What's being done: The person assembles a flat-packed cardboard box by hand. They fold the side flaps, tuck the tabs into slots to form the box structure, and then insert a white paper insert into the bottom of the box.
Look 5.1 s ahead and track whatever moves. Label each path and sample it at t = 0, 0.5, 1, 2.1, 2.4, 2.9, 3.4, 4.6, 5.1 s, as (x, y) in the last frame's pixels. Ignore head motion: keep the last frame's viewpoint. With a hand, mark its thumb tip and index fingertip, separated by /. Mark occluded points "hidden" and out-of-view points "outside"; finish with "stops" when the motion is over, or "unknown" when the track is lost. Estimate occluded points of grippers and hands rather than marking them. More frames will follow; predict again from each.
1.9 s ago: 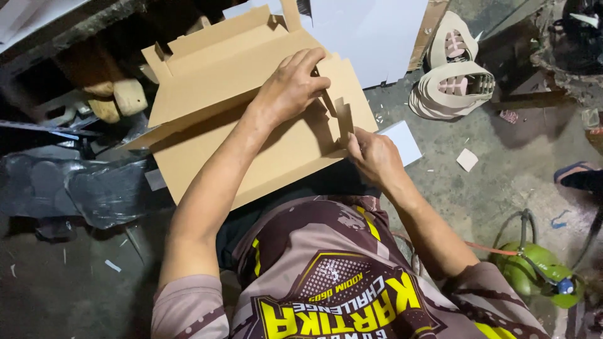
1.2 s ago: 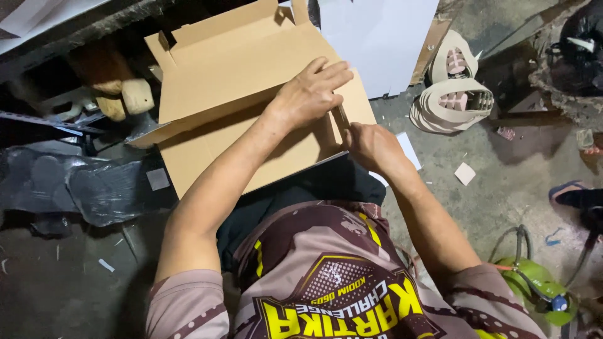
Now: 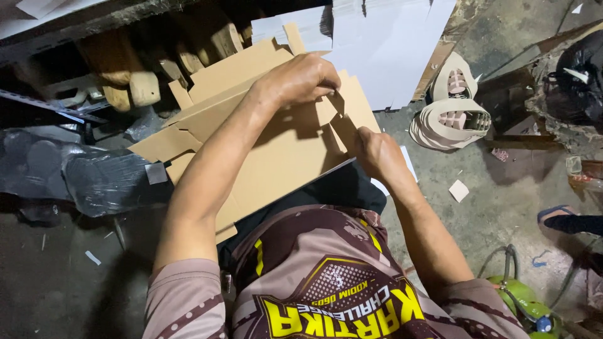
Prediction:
brown and white folding cardboard box: (269, 137) (254, 124) (257, 120) (259, 116) (258, 116) (256, 127) (256, 129) (258, 134) (262, 129)
left hand: (331, 94)/(334, 93) (329, 94)/(336, 106) (332, 104)/(343, 112) (340, 124)/(367, 105) (328, 126)/(352, 103) (141, 147)/(137, 141) (219, 217)/(219, 216) (235, 224)/(227, 201) (237, 213)/(240, 203)
right hand: (360, 138)/(368, 150) (359, 140)/(363, 147) (357, 136)/(364, 147) (349, 131)/(353, 127) (351, 124)/(352, 122) (350, 122)/(361, 125) (300, 146)/(292, 120) (251, 213)/(254, 212) (255, 224)/(216, 196)

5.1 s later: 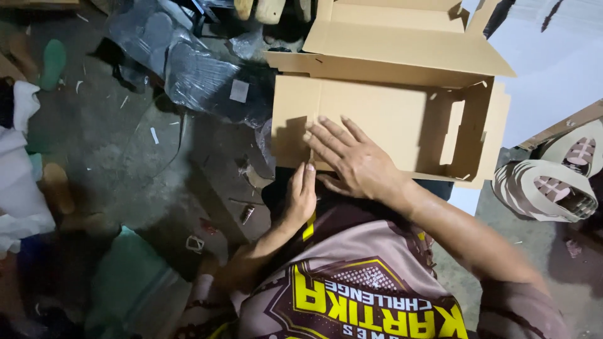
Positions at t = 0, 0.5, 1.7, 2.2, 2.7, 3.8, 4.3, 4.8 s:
brown and white folding cardboard box: (382, 99) (385, 98) (399, 99) (402, 101) (402, 102) (398, 94) stops
left hand: (311, 165)/(316, 157) (310, 165)/(315, 159) (305, 74)/(305, 70) (321, 82)/(311, 101) (320, 83)/(309, 100) (308, 54)/(298, 71) (311, 70)/(302, 91) (312, 64)/(307, 98)
right hand: (324, 184)/(307, 140) (322, 173)/(325, 144) (324, 159)/(328, 162) (323, 158)/(328, 162) (326, 158)/(325, 156) (306, 143)/(315, 148) (306, 143)/(313, 145) (307, 134)/(316, 142)

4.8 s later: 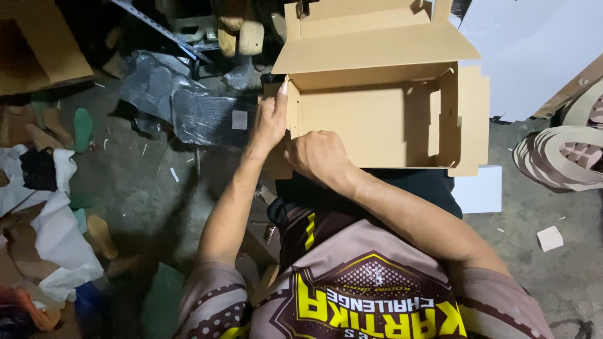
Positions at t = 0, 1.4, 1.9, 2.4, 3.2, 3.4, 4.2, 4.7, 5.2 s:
brown and white folding cardboard box: (372, 96) (382, 95) (370, 89) (374, 87) (375, 90) (373, 91) (365, 95) (365, 93) (365, 85)
left hand: (284, 86)/(288, 117) (300, 125)/(295, 104) (285, 114)/(280, 93) (284, 103)/(280, 80) (290, 107)/(287, 72) (292, 106)/(287, 76) (314, 123)/(311, 104) (388, 181)/(391, 156) (389, 171)/(376, 149)
right hand: (293, 151)/(304, 156) (306, 152)/(318, 147) (310, 78)/(314, 63) (304, 61)/(315, 60) (309, 63)/(311, 62) (308, 72)/(307, 62) (420, 60)/(419, 56) (470, 59)/(459, 79) (458, 43)/(455, 81)

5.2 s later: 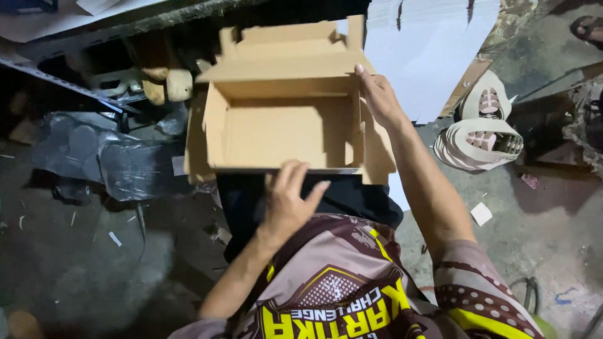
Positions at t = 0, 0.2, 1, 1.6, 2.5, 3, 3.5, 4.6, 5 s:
brown and white folding cardboard box: (287, 111) (306, 97) (306, 119) (303, 119) (302, 122) (309, 113) (312, 112) (309, 113) (304, 112)
left hand: (325, 183)/(310, 165) (260, 125)/(259, 134) (244, 108)/(249, 126) (297, 150)/(300, 140) (296, 147)/(301, 149) (299, 140)/(297, 137) (300, 139)/(301, 135) (305, 138)/(319, 124) (302, 141)/(308, 127)
right hand: (355, 66)/(361, 97) (364, 83)/(365, 118) (345, 149)/(349, 169) (351, 205)/(351, 197) (319, 146)/(324, 123) (354, 159)/(355, 139) (342, 168)/(355, 143) (348, 158)/(359, 139) (320, 135)/(319, 124)

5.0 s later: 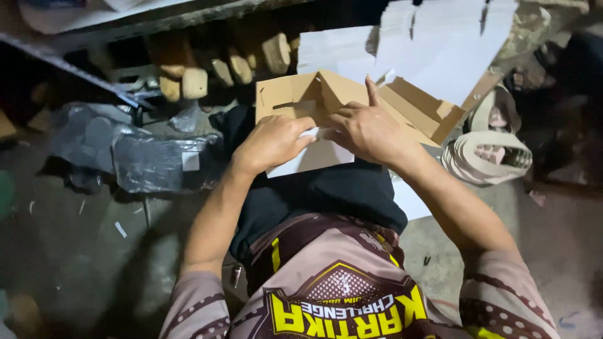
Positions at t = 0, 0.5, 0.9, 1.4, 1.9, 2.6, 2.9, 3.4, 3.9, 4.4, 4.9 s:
brown and white folding cardboard box: (316, 113) (308, 118) (303, 119) (308, 118) stops
left hand: (313, 140)/(318, 128) (274, 200)/(253, 173) (283, 190)/(253, 165) (278, 178)/(262, 154) (265, 173)/(252, 157) (266, 187)/(256, 176) (266, 183)/(256, 173) (267, 183)/(259, 173) (266, 185)/(263, 177) stops
right hand: (330, 136)/(329, 125) (332, 137)/(333, 132) (334, 138)/(335, 132) (336, 134)/(336, 129) (335, 148)/(331, 130) (369, 178)/(377, 166) (358, 169)/(364, 155) (353, 170)/(358, 156) (357, 168)/(354, 157) stops

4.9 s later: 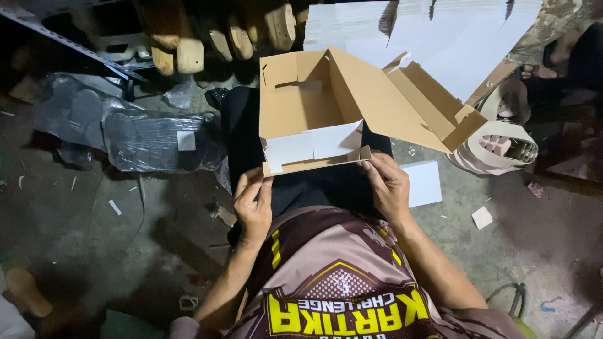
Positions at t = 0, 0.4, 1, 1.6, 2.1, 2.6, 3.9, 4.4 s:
left hand: (270, 177)/(271, 172) (269, 174)/(269, 170) (271, 164)/(266, 157) (267, 162)/(262, 144) (260, 150)/(262, 146) (262, 146)/(258, 149) (347, 120)/(346, 125) (344, 127)/(337, 130)
right hand: (364, 164)/(360, 155) (364, 162)/(360, 155) (367, 156)/(364, 152) (367, 150)/(369, 133) (362, 142)/(361, 128) (364, 138)/(361, 124) (362, 143)/(361, 134) (362, 146)/(361, 136)

